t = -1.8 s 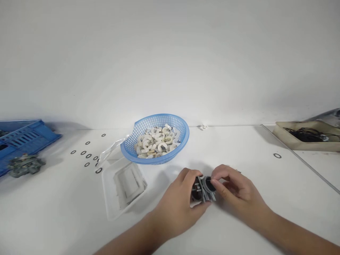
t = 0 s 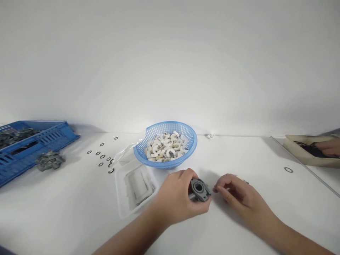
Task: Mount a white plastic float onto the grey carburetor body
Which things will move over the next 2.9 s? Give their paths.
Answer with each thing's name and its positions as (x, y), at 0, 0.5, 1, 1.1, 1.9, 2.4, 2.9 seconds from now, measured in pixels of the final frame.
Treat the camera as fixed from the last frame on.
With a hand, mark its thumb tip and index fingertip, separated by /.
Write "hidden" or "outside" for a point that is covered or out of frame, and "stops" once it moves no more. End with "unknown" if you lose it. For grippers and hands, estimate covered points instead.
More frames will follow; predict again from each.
grey carburetor body: (199, 191) (206, 200) (205, 198) (205, 198) (208, 197) (211, 205) (209, 204)
left hand: (208, 200)/(196, 186) (213, 222)/(204, 184) (204, 218)/(206, 189) (207, 218)/(204, 193) (213, 209)/(200, 200) (202, 181)/(197, 195) unknown

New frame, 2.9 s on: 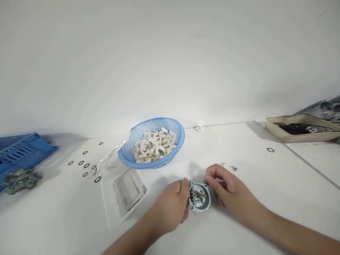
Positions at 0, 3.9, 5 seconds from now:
grey carburetor body: (199, 197) (201, 214) (201, 214)

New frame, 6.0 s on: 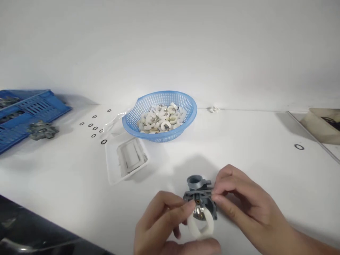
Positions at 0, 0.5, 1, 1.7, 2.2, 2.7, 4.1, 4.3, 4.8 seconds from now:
grey carburetor body: (199, 194) (199, 194) (198, 193) (200, 190) (200, 189) (200, 190) (202, 189) stops
white plastic float: (200, 222) (200, 214) (202, 212) (198, 206) (196, 202) stops
left hand: (212, 234)/(192, 202) (206, 226)/(195, 200) (202, 216)/(196, 201) (197, 216)/(194, 190) (194, 212)/(190, 187) (195, 214)/(192, 187) (195, 208)/(192, 188) (194, 208)/(192, 187) (195, 209)/(194, 186)
right hand: (215, 192)/(217, 201) (214, 199)/(212, 206) (212, 197)/(210, 204) (210, 195)/(209, 202) (212, 195)/(210, 200) (213, 197)/(209, 201) (209, 193)/(212, 208) (210, 192)/(211, 204) (218, 196)/(211, 200)

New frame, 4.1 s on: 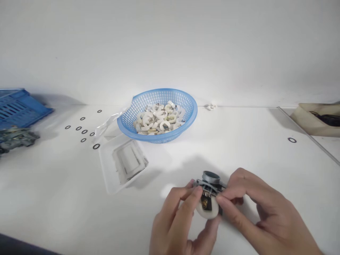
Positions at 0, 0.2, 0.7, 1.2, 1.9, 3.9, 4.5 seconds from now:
left hand: (205, 211)/(202, 191) (205, 211)/(202, 189) (205, 212)/(204, 189) (205, 213)/(204, 190) (205, 210)/(210, 196) (200, 209)/(204, 190) (202, 211)/(206, 190)
right hand: (220, 194)/(225, 210) (221, 194)/(223, 205) (229, 196)/(223, 202) (228, 194)/(226, 205) (228, 195)/(228, 204) (226, 196)/(221, 199) (217, 194)/(217, 199)

